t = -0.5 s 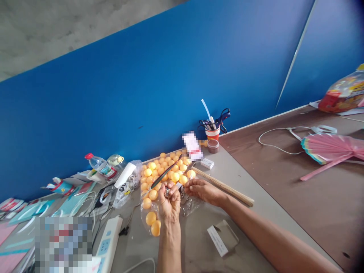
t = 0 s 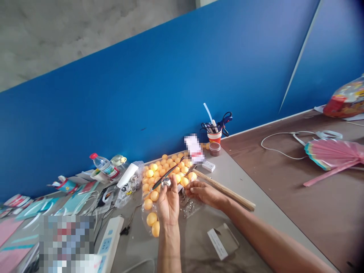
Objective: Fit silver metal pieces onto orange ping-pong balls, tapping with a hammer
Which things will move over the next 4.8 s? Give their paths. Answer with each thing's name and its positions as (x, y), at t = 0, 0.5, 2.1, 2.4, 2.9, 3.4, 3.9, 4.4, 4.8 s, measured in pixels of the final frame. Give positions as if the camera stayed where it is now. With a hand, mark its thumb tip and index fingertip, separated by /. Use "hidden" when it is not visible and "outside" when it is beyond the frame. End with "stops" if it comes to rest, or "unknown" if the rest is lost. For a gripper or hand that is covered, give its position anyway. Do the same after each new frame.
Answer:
cluster of shiny silver tacks: (166, 182) (139, 181) (139, 174) stops
small white box sleeve: (179, 187) (179, 187) (179, 187) (179, 187) (179, 187) (176, 186) (172, 182) (167, 181) (172, 178)
left hand: (165, 185)/(163, 180) (135, 181)/(139, 182) (161, 208)/(163, 220) (163, 176)/(166, 184) (179, 188)/(177, 185) (175, 189)/(175, 182) (171, 184)/(170, 181) (167, 184)/(165, 180) (171, 183)/(168, 180)
right hand: (189, 189)/(187, 189) (189, 189)/(188, 190) (188, 191)/(187, 191) (191, 197)/(188, 198) (199, 192)/(198, 192) (196, 190)/(198, 193) (190, 197)/(188, 193) (189, 195)/(188, 192) (191, 187)/(186, 182)

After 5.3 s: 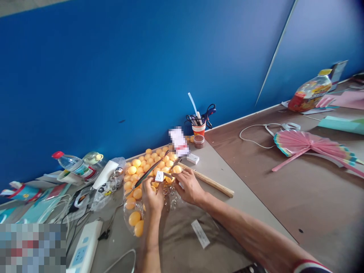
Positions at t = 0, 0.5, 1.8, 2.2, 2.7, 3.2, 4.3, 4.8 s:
small white box sleeve: (160, 176) (161, 177) (159, 177) (165, 176) (169, 179) (204, 266) hidden hidden
small white box inner tray: (168, 176) (170, 176) hidden (174, 181) (179, 184) (217, 258) hidden hidden
left hand: (159, 180)/(155, 179) (162, 180)/(157, 179) (158, 180)/(154, 177) (165, 182)/(160, 175) (161, 184)/(164, 180) (154, 182)/(159, 181) (164, 186)/(165, 175) (152, 179)/(148, 174)
right hand: (175, 182)/(171, 179) (174, 186)/(167, 181) (175, 184)/(172, 187) (178, 182)/(173, 178) (172, 190)/(168, 174) (218, 226)/(195, 239) (182, 177)/(175, 176) (177, 184)/(169, 180)

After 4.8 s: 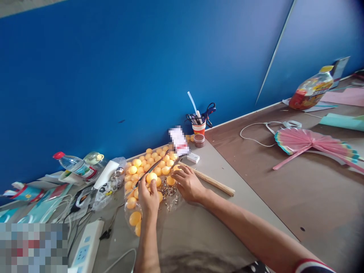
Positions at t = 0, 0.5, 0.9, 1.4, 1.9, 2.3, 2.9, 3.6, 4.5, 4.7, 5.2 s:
orange ping-pong ball: (152, 178) (149, 177) (152, 177) (149, 179) (151, 178) (156, 178) (162, 178) (166, 181) stops
left hand: (152, 179)/(148, 174) (151, 179)/(146, 171) (152, 179)/(149, 172) (141, 178)/(153, 177) (145, 177)/(155, 177) (156, 180)/(153, 175) (162, 180)/(160, 174) (173, 182)/(168, 175) (168, 181)/(163, 175) (166, 179)/(165, 175) (171, 180)/(166, 171)
right hand: (178, 183)/(169, 179) (176, 183)/(170, 181) (174, 184)/(172, 187) (174, 193)/(173, 193) (174, 188)/(173, 191) (176, 186)/(172, 187) (174, 187)/(172, 185) (174, 179)/(176, 180) stops

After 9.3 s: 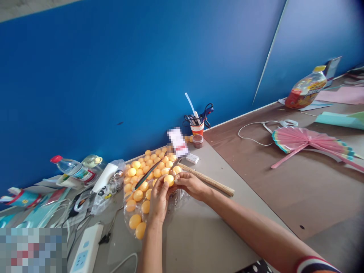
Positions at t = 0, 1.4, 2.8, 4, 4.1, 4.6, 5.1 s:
silver thumbtack: (173, 180) (170, 180) (166, 179) (164, 179) (164, 180) (163, 181) (166, 182)
left hand: (169, 180)/(168, 176) (167, 179)/(168, 174) (162, 178)/(166, 178) (161, 179)/(160, 172) (161, 180)/(160, 172) (163, 179)/(163, 177) (166, 180)/(167, 175)
right hand: (174, 181)/(177, 183) (174, 180)/(178, 180) (177, 194)/(174, 195) (176, 181)/(176, 181) (174, 179)/(176, 182) (174, 177)/(175, 179) (172, 181)/(175, 182)

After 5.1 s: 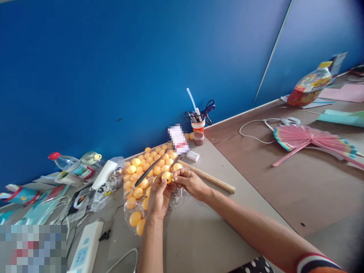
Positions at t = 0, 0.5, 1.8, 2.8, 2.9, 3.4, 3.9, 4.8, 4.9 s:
right hand: (173, 179)/(175, 180) (172, 180)/(175, 181) (171, 180)/(176, 182) (172, 181)/(177, 181) (172, 181)/(177, 180) (171, 180)/(178, 181) (174, 181)/(176, 180) (178, 191)/(177, 192) (178, 189)/(176, 191)

